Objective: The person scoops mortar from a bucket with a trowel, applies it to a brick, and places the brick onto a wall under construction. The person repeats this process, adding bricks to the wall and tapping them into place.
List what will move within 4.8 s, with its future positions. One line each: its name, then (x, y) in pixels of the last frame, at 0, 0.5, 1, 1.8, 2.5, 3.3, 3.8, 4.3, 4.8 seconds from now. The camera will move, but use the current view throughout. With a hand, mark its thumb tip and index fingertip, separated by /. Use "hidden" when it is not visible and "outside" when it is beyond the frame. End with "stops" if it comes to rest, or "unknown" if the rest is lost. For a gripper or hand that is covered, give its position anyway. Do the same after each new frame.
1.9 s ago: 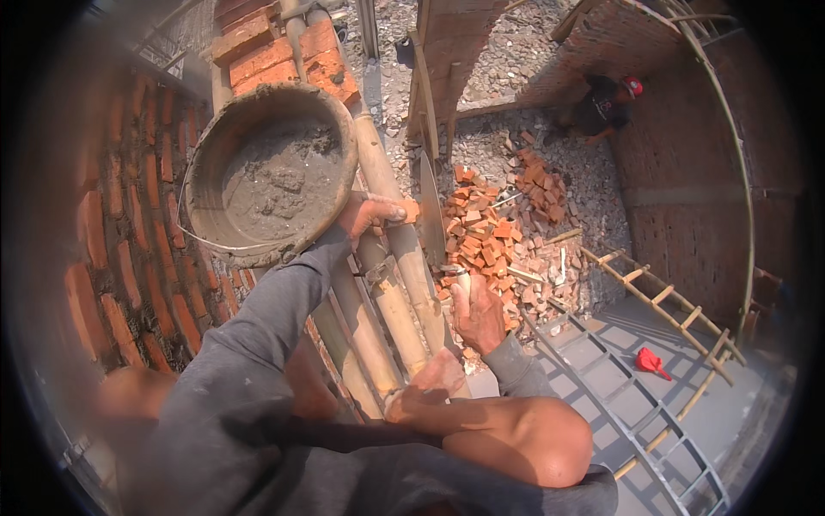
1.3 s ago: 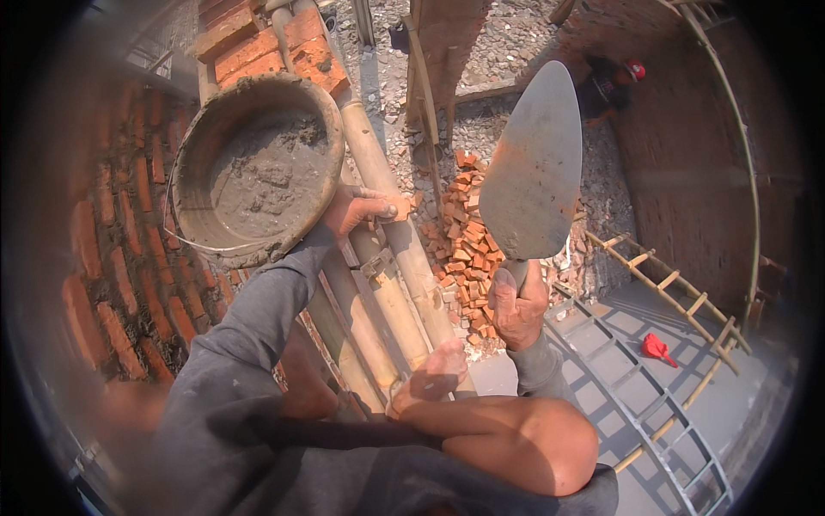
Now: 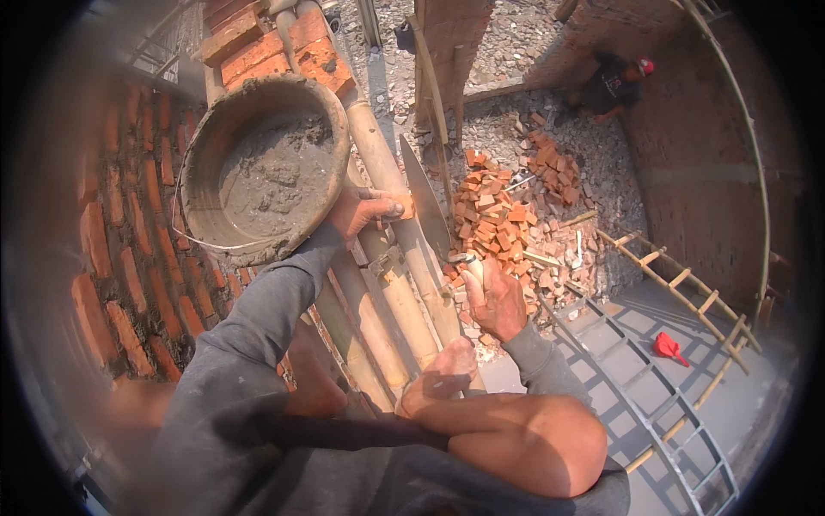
metal trowel with wooden handle: (432, 219) (542, 208) (471, 202) (485, 178) (484, 177) (612, 251) (443, 210) (512, 185) (429, 214)
left hand: (396, 206)/(398, 201) (391, 206)/(396, 199) (396, 221)/(390, 164) (393, 227)/(384, 160) (391, 225)/(387, 163) (391, 213)/(377, 186) (388, 212)/(370, 180) (394, 226)/(384, 161) (386, 228)/(400, 221)
right hand: (470, 275)/(481, 267) (492, 276)/(500, 267) (485, 275)/(491, 271) (482, 269)/(492, 259) (481, 262)/(487, 250) (508, 283)/(514, 267) (469, 276)/(482, 269) (501, 267)/(510, 258) (464, 276)/(474, 270)

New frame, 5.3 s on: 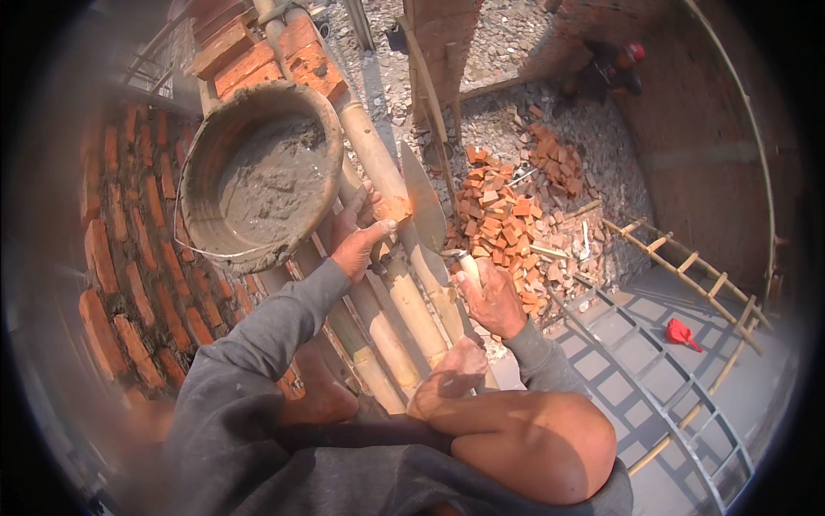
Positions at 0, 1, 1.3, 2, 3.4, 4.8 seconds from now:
metal trowel with wooden handle: (427, 215) (517, 161) (448, 203) (450, 197) (439, 189) (575, 203)
left hand: (390, 223)/(385, 197) (393, 206)/(397, 195) (389, 203)/(394, 192) (386, 203)/(391, 190) stops
right hand: (464, 278)/(469, 272) (502, 261)/(512, 250) (478, 272)/(486, 265) (476, 265)/(481, 255) (472, 259)/(480, 252) (478, 274)/(484, 268)

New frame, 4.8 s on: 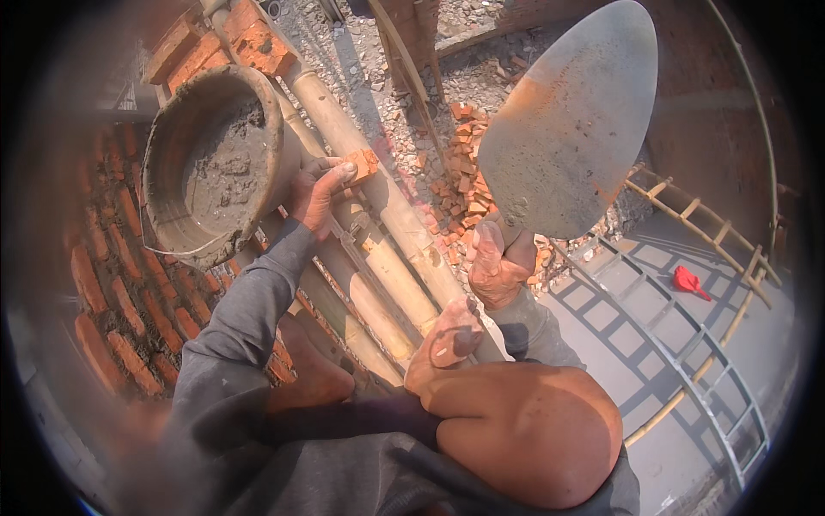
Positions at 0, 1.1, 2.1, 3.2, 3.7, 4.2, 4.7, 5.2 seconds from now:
metal trowel with wooden handle: (559, 144) (391, 175) (399, 185) (520, 121) (397, 173) (391, 186) (466, 121) (432, 81)
small orange brick piece: (358, 168) (357, 171) (361, 171) (359, 174) (363, 174) (357, 175) (363, 173) (385, 175)
left hand: (346, 167)/(346, 162) (347, 171)/(349, 166) (350, 174)/(351, 171) (347, 173)/(349, 166) (349, 171)/(349, 164) (352, 175)/(351, 170) (339, 158)/(355, 160) (370, 185)/(363, 146)
right hand: (459, 232)/(466, 225) (443, 235)/(448, 213) (440, 241)/(450, 228) (456, 230)/(468, 220) (454, 236)/(458, 214) (450, 236)/(457, 227) (454, 214)/(471, 206) (400, 168)/(405, 165)

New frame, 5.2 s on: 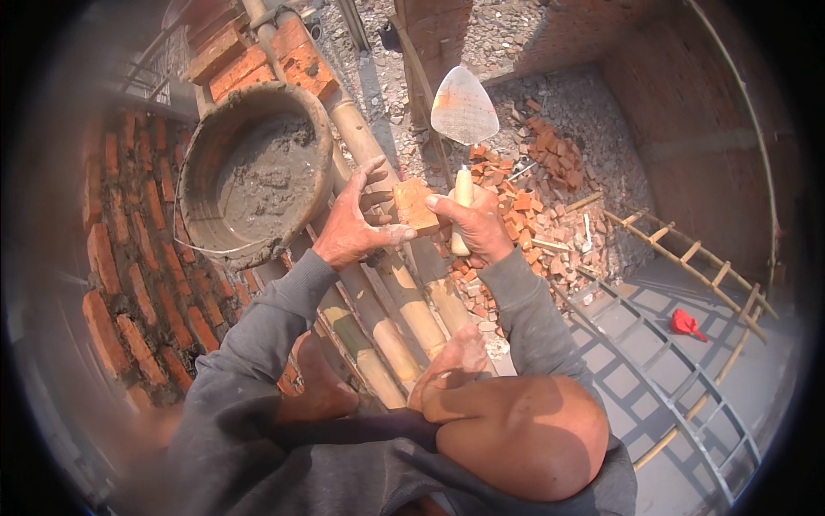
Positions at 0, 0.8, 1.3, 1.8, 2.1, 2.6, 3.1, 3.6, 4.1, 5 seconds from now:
metal trowel with wooden handle: (464, 126) (451, 178) (416, 202) (542, 174) (517, 144) (451, 182) (463, 138) (480, 171) (444, 174) (404, 200)
small orange brick piece: (415, 206) (389, 191) (385, 189) (388, 187) (390, 187) (393, 197) (390, 190) (381, 185) (390, 197) (378, 197)
left hand: (402, 214)/(396, 178) (382, 200)/(384, 189) (382, 196)/(385, 188) (380, 197)/(385, 189) (381, 197)/(384, 188) (385, 211)/(376, 184) (382, 201)/(381, 188) (386, 215)/(366, 170) (375, 209)/(374, 192) (372, 202)/(376, 185)
right hand: (429, 201)/(432, 200) (470, 251)/(476, 239) (458, 254)/(468, 247) (477, 240)/(483, 233) (486, 235)/(494, 225) (483, 247)/(492, 237) (483, 230)/(497, 223) (483, 252)/(489, 243) (477, 252)/(483, 244) (463, 243)/(470, 233)

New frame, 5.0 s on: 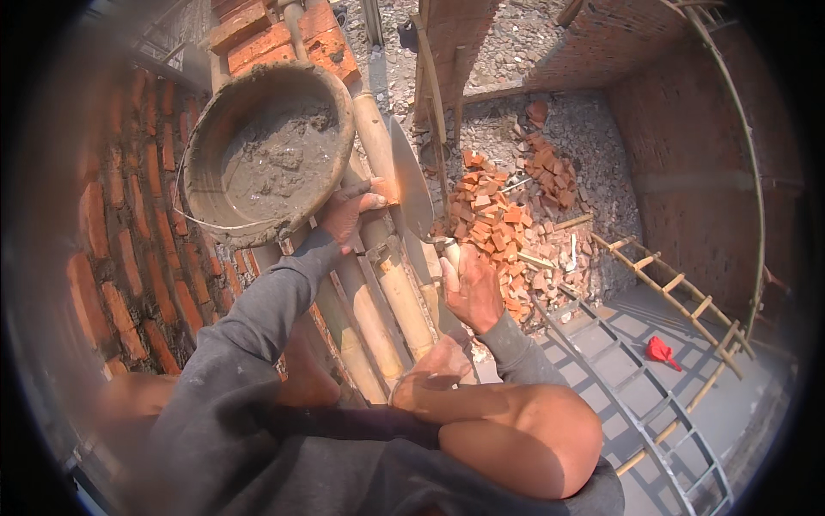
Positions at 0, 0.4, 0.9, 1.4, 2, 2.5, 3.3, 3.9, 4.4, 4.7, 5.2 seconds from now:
metal trowel with wooden handle: (415, 199) (431, 201) (495, 183) (436, 183) (453, 184) (486, 159) (423, 213) (418, 213) (565, 190) (554, 204) (432, 200)
right hand: (467, 248)/(475, 239) (460, 257)/(469, 249) (470, 253)/(487, 249) (478, 248)/(484, 242) (470, 258)/(482, 257) (484, 246)/(492, 249) (456, 263)/(463, 260) (452, 269)/(458, 264) (475, 262)/(472, 263) (457, 264)/(467, 257) (459, 257)/(468, 250)

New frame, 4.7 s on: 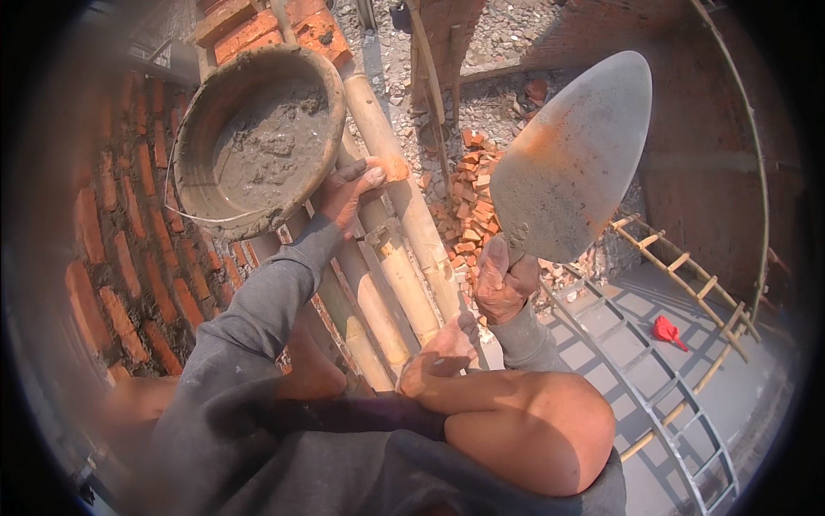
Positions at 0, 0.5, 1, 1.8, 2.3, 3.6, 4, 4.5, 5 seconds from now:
metal trowel with wooden handle: (559, 181) (431, 180) (547, 29) (622, 405) (710, 305) (456, 253) (407, 250) (338, 150) (128, 16)
small orange brick piece: (391, 170) (390, 171) (421, 207) hidden hidden (104, 88) (104, 87) (113, 94) (54, 171)
left hand: (378, 172)/(378, 162) (385, 174)/(388, 163) (409, 227)/(416, 173) unknown
right hand: (460, 246)/(470, 238) (462, 238)/(471, 230) (547, 120)/(537, 124) (609, 497)/outside (711, 459)/(719, 447) (520, 491)/outside (451, 496)/outside (330, 271)/(415, 376) outside

